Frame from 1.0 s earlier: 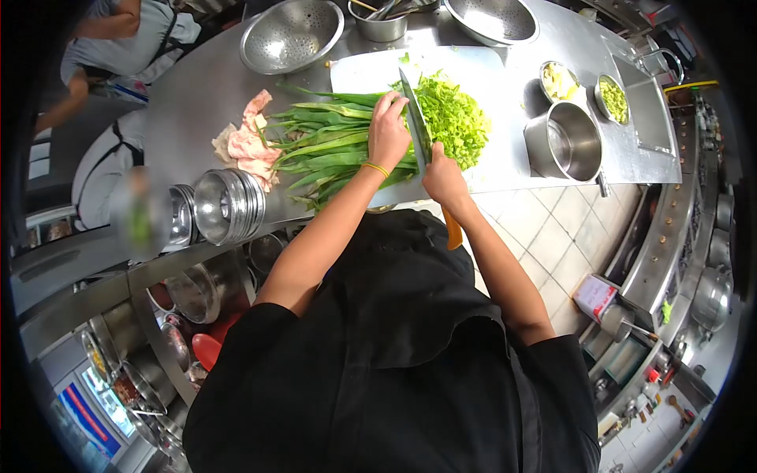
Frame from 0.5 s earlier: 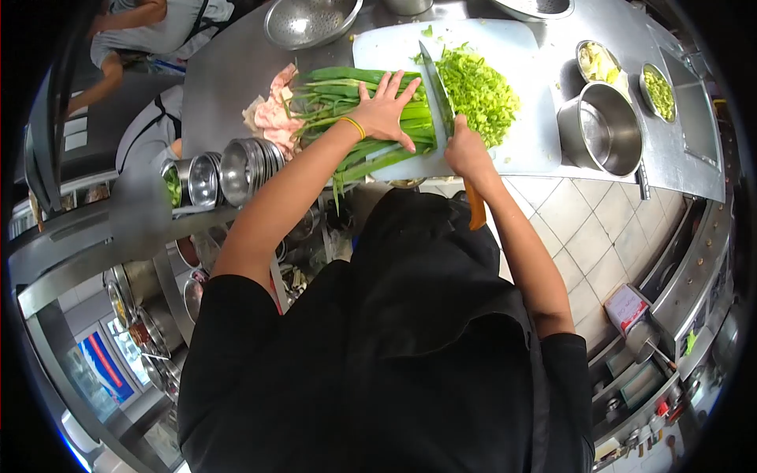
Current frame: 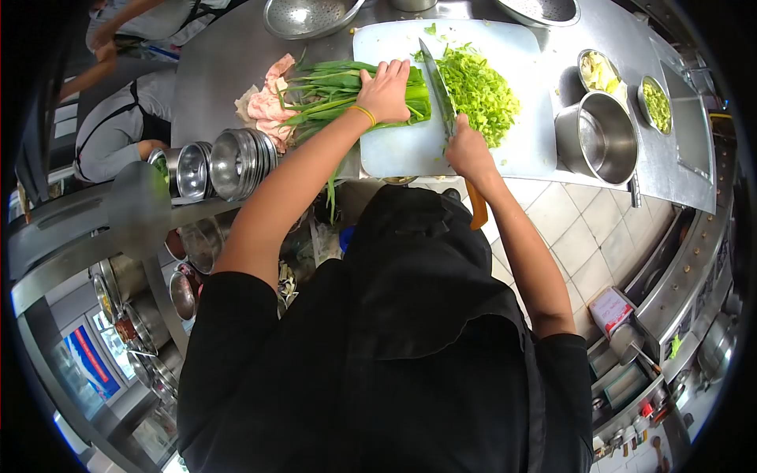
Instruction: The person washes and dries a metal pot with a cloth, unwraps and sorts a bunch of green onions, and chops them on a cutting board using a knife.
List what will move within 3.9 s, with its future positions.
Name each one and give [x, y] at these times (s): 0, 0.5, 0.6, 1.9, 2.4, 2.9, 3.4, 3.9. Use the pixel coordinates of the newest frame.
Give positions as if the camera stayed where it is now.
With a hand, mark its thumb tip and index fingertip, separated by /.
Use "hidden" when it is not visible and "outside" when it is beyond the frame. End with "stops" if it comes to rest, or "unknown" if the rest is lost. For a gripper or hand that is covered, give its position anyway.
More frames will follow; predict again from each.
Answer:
left hand: [402, 112]/[409, 65] [406, 95]/[411, 80] [407, 94]/[413, 74] [415, 90]/[416, 76] [428, 124]/[425, 69] [414, 117]/[427, 70] [421, 93]/[423, 71] [417, 90]/[421, 81]

